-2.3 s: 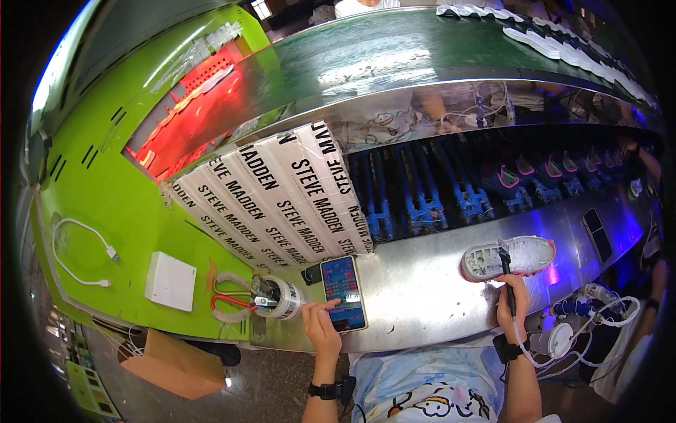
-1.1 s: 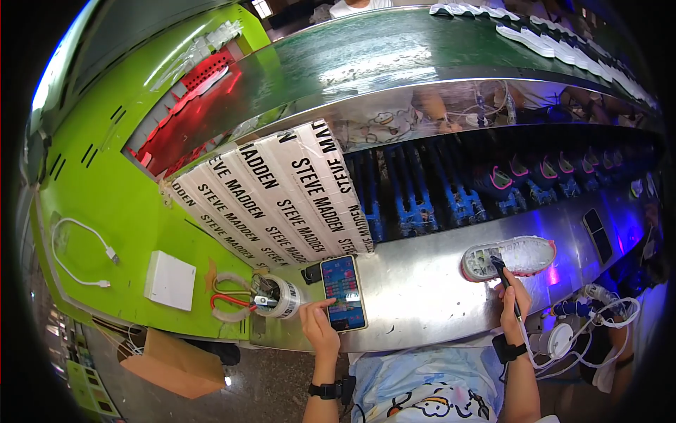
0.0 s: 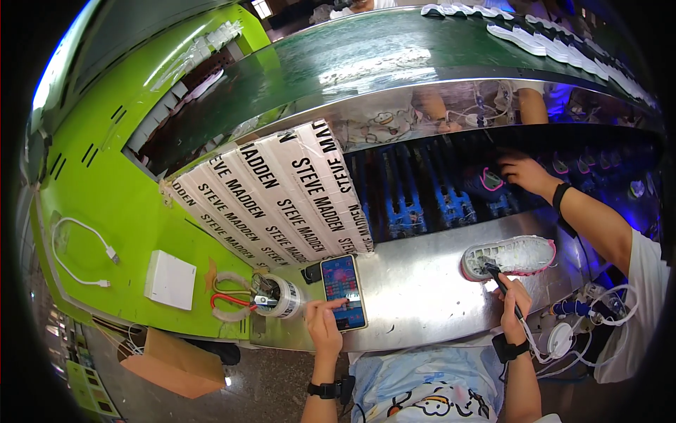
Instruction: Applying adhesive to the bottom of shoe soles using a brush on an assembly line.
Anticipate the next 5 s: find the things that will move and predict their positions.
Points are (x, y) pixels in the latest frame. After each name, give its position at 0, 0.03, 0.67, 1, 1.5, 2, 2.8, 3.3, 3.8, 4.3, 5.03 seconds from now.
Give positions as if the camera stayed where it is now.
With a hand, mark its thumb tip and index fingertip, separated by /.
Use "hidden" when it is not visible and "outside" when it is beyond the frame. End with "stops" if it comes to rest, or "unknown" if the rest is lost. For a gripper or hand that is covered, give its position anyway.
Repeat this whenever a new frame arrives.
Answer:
black glue brush with hose: (503, 287) (503, 286) (503, 286) (503, 286) (504, 287) (504, 287) (505, 287) (508, 283) (506, 291) (509, 287) (528, 302)
white shoe sole: (517, 40) (517, 40) (517, 40) (517, 40) (517, 40) (517, 40) (517, 40) (517, 40) (517, 40) (514, 36) (462, 282)
left hand: (326, 308)/(337, 304) (328, 308)/(338, 304) (313, 308)/(326, 303) (320, 307)/(333, 304) (323, 308)/(336, 307) (310, 308)/(323, 303) (311, 309)/(322, 302) (312, 303)/(320, 295) (449, 26)/(441, 43) (477, 32)/(461, 50) (440, 290)/(436, 267)

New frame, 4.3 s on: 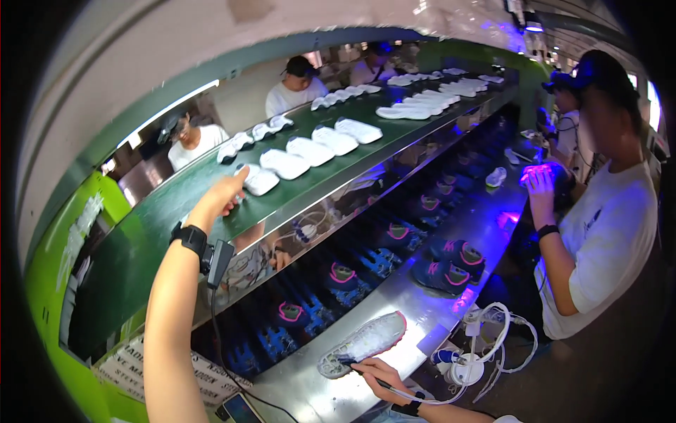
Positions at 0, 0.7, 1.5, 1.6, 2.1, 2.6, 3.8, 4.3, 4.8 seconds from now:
black glue brush with hose: (365, 373) (364, 392) (353, 382) (348, 384) (324, 394) outside outside (339, 411) (370, 409)
white shoe sole: (257, 179) (295, 400) outside outside (316, 405) (298, 391) (310, 387) (316, 381) (331, 396)
left hand: (248, 172)/(241, 196) (287, 409)/(282, 391) unknown
right hand: (364, 375)/(356, 365) (363, 401)/(353, 385) (359, 385)/(347, 372) (356, 387)/(344, 374) (327, 400)/(318, 388) outside outside/(318, 416) (339, 416)/(333, 418) (358, 418)/(351, 417)

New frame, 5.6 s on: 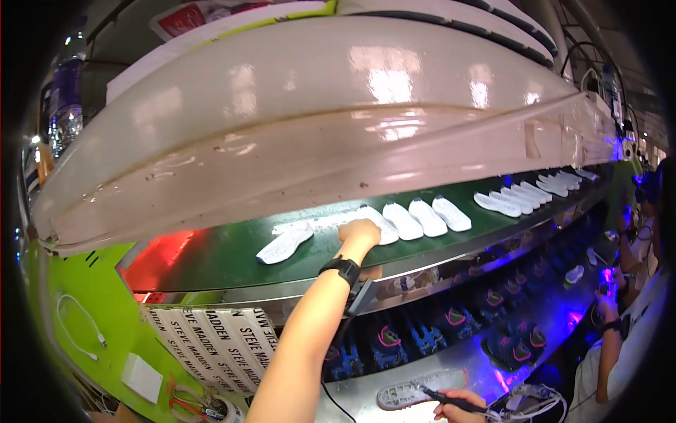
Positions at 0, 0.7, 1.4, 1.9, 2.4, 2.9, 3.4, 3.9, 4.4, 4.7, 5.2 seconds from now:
black glue brush with hose: (448, 400) outside outside (403, 422) (419, 420) (449, 415) (492, 373) (489, 381) outside (434, 412) (470, 416)
white shoe sole: (378, 225) (360, 412) outside (379, 399) (396, 394) (413, 401) (356, 258) (359, 238) stops
white shoe sole: (402, 220) (402, 220) (402, 220) (402, 220) (402, 220) (402, 220) (402, 220) (400, 226) (401, 411) (398, 393) (418, 421)
left hand: (379, 224)/(363, 228) (338, 415)/(360, 409) (383, 413)/(394, 422) (361, 400)/(385, 389) (373, 389)/(403, 391) (412, 394)/(418, 400) (371, 276)/(397, 274) (391, 233)/(381, 223) (374, 410)/(397, 404) (374, 396)/(398, 387) (413, 398)/(427, 408)
right hand: (443, 410)/(443, 396) outside/(368, 421) outside outside/(383, 421) (409, 422)/outside outside (509, 368)/(491, 374) (486, 390)/(482, 381) outside/(419, 417) outside/(418, 416) outside/(455, 421)

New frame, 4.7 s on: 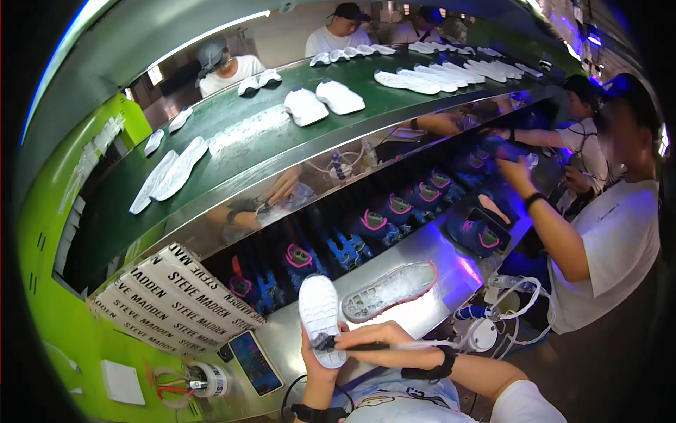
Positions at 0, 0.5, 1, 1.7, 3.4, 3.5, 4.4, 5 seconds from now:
black glue brush with hose: (359, 346) (401, 350) (373, 324) (411, 340) (383, 361) (382, 352) (408, 303) (430, 316)
white shoe sole: (322, 320) (353, 350) (339, 318) (381, 320) (200, 145) stops
white shoe sole: (305, 107) (305, 107) (305, 107) (305, 107) (345, 314) (344, 312) (374, 306) (392, 289)
left hand: (301, 326)/(323, 312) (344, 321)/(363, 331) (320, 320)/(343, 300) (371, 304)/(385, 309) (323, 321)/(348, 303) (319, 320)/(344, 301) (350, 314)/(371, 296) (365, 286)/(391, 280)
right hand: (354, 362)/(341, 351) (398, 360)/(384, 358) (363, 342)/(354, 332) (401, 348)/(393, 351) (387, 357)/(373, 348) (388, 362)/(373, 354) (403, 315)/(395, 302) (424, 323)/(414, 329)

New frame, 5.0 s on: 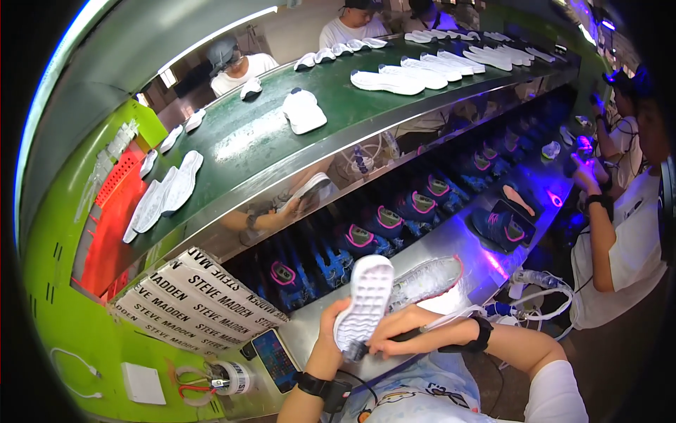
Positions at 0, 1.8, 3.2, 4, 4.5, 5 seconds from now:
black glue brush with hose: (394, 339) hidden (413, 339) (472, 302) (505, 245) (510, 258)
white shoe sole: (364, 307) (219, 151) stops
white shoe sole: (304, 110) (370, 307) (373, 300) (414, 300) (254, 133) (254, 133)
white shoe sole: (387, 82) (387, 82) (387, 82) (387, 82) (387, 82) (382, 202)
left hand: (343, 299)/(374, 294) (360, 327)/(369, 315) (353, 299)/(380, 281) (413, 283)/(422, 291) (365, 99)/(376, 114) (371, 207)/(370, 185)
right hand: (385, 345)/(377, 349) (393, 345)/(384, 336) (406, 338)/(396, 337) (466, 303)/(458, 306) (516, 237)/(502, 240) (502, 276)/(495, 257)

